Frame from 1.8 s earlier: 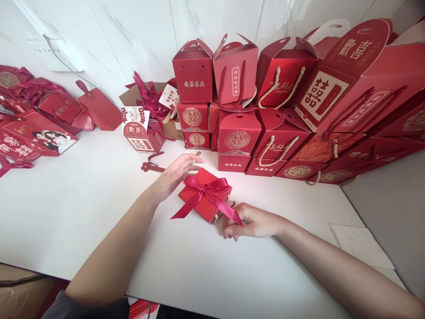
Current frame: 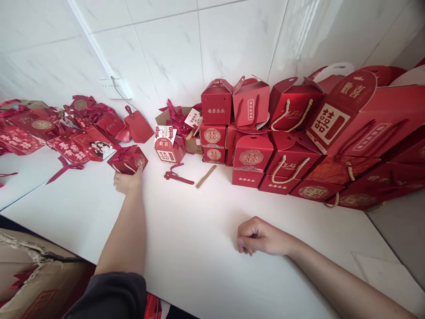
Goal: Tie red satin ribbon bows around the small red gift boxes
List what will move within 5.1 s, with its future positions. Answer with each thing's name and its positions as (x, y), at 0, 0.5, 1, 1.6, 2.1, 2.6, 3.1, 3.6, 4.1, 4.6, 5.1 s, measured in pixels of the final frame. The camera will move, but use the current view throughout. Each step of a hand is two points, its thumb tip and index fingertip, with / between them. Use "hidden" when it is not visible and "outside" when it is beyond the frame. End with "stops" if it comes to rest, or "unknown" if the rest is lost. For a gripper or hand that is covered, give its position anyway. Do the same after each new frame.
small red gift box with ribbon bow: (129, 160) (120, 156) stops
small red gift box with cord handles: (169, 149) (169, 149) (169, 146) (166, 147) (205, 168) (225, 189) (216, 194) (216, 194) (218, 193) (216, 197) (219, 200)
white card with red print: (165, 133) (165, 133) (164, 133) hidden hidden (186, 161) stops
red flower-shaped strap with gold stud: hidden hidden hidden hidden (205, 192) (226, 210) (225, 211) (205, 165) stops
left hand: (142, 169)/(120, 172) (136, 161)/(135, 170) (167, 150)/(153, 144) (156, 134)/(165, 141) (189, 182)/(201, 149) (213, 206)/(224, 167) (179, 180)/(182, 178) (191, 178)/(184, 180) (220, 180)/(220, 172) (201, 183)/(208, 186) (212, 193)/(218, 186)
right hand: (238, 242)/(250, 257) (236, 240)/(246, 254) (236, 239)/(240, 252) (234, 238)/(241, 252) (238, 221)/(243, 232) (233, 221)/(241, 224) (236, 183)/(239, 188) (248, 164)/(255, 169) (237, 177)/(230, 182) (228, 186)/(231, 193) (225, 212)/(235, 207)

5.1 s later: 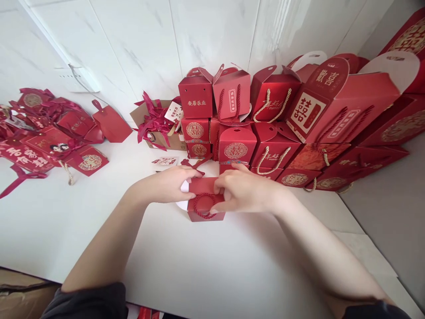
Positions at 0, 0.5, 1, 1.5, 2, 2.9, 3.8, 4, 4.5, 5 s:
small red gift box with cord handles: (205, 199) (201, 197) (201, 199) (194, 200) (203, 197) (206, 176) (208, 186) (207, 186) (205, 196) (201, 196)
left hand: (197, 193)/(204, 184) (192, 195)/(199, 187) (189, 183)/(181, 194) (188, 190)/(191, 175) (196, 189)/(201, 179) (164, 172)/(163, 175) (193, 175)/(196, 159) (201, 181)/(206, 166) (187, 186)/(196, 180) (152, 148)/(147, 145)
right hand: (212, 211)/(222, 205) (218, 231)/(218, 243) (217, 210)/(239, 219) (217, 198)/(223, 199) (241, 170)/(233, 173) (266, 172)/(267, 181) (223, 179)/(220, 168) (212, 190)/(202, 157) (209, 194)/(198, 182) (201, 204)/(199, 180)

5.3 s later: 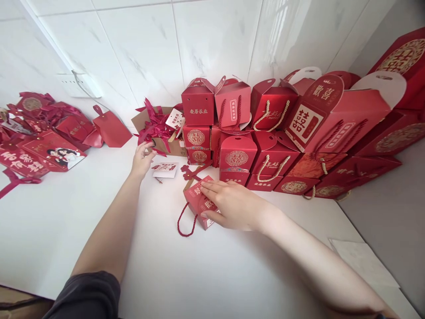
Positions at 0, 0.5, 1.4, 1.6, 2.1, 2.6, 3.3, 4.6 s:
small red gift box with cord handles: (203, 203) (203, 204) (212, 205) stops
red satin ribbon: (151, 146) (160, 147) (214, 201) (223, 192) (213, 222) (231, 202) (230, 192) (238, 203)
left hand: (158, 153)/(154, 144) (157, 149)/(158, 143) (208, 219)/(206, 217) (210, 238)/(208, 236) (229, 212)/(234, 205) (212, 219)/(236, 241) (220, 209)/(229, 214) (233, 201)/(226, 217)
right hand: (204, 213)/(200, 188) (204, 213)/(200, 188) (224, 182)/(238, 197) (239, 159)/(249, 176) (228, 197)/(250, 212) (241, 177)/(259, 191) (242, 168)/(260, 184) (258, 170)/(278, 187)

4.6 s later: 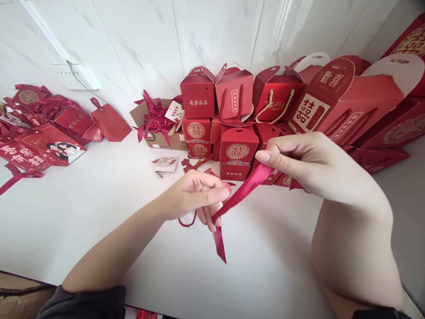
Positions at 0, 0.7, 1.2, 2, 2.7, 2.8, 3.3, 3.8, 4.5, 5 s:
red satin ribbon: (238, 195) (238, 193) (238, 199) (215, 174) (238, 176) (241, 170) (223, 177) (215, 168) (209, 165) (221, 177)
left hand: (232, 193)/(225, 209) (217, 213)/(227, 224) (231, 235)/(228, 232) (214, 175)/(222, 162) (226, 193)/(229, 200) (227, 196)/(228, 206) (221, 192)/(236, 200) (206, 164)/(217, 150) (207, 172)/(224, 168) (214, 183)/(223, 188)
right hand: (258, 160)/(278, 178) (262, 169)/(281, 181) (255, 161)/(272, 173) (225, 179)/(223, 191) (246, 191)/(227, 195) (245, 178)/(226, 179) (229, 166)/(214, 169) (236, 223)/(221, 231) (219, 169)/(210, 173) (232, 187)/(234, 198)

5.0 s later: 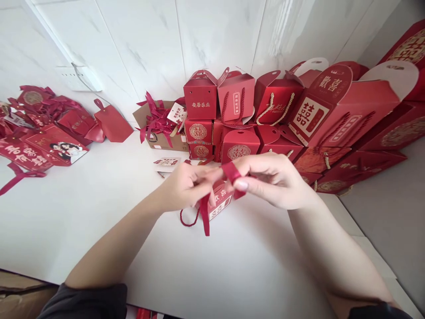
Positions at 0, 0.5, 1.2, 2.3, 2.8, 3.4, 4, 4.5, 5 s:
red satin ribbon: (224, 176) (211, 185) (230, 176) (224, 183) (206, 215) (208, 199) (221, 184) (238, 200) (238, 203)
left hand: (217, 182)/(226, 188) (223, 192)/(200, 206) (205, 177)/(218, 167) (203, 213)/(213, 215) (209, 232)/(227, 219) (214, 197)/(214, 215) (214, 195)/(214, 214) (216, 216)/(209, 229) (196, 181)/(189, 199)
right hand: (236, 186)/(238, 196) (221, 176)/(221, 180) (278, 185)/(274, 193) (313, 155)/(291, 153) (256, 216)/(223, 183) (220, 204)/(209, 197) (255, 170)/(238, 158) (326, 189)/(322, 176) (334, 206)/(325, 196)

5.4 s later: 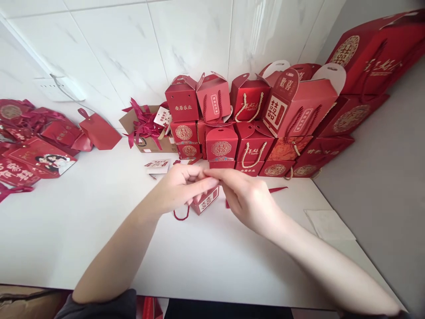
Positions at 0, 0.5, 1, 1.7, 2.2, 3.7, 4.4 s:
small red gift box with cord handles: (203, 195) (202, 190) (202, 181) (203, 180) (202, 179) (201, 181) (203, 186)
red satin ribbon: (272, 190) (245, 206) (241, 196) (239, 196) (228, 189) (209, 179) (207, 178)
left hand: (218, 178)/(207, 193) (211, 187)/(210, 185) (210, 177)/(213, 179) (209, 179)/(213, 182) (194, 162)/(196, 166) (158, 165)/(156, 173) (192, 176)/(187, 182)
right hand: (222, 184)/(204, 173) (218, 181)/(231, 194) (221, 182)/(235, 191) (214, 179)/(225, 193) (207, 168)/(205, 159) (213, 157)/(210, 162) (219, 179)/(225, 189)

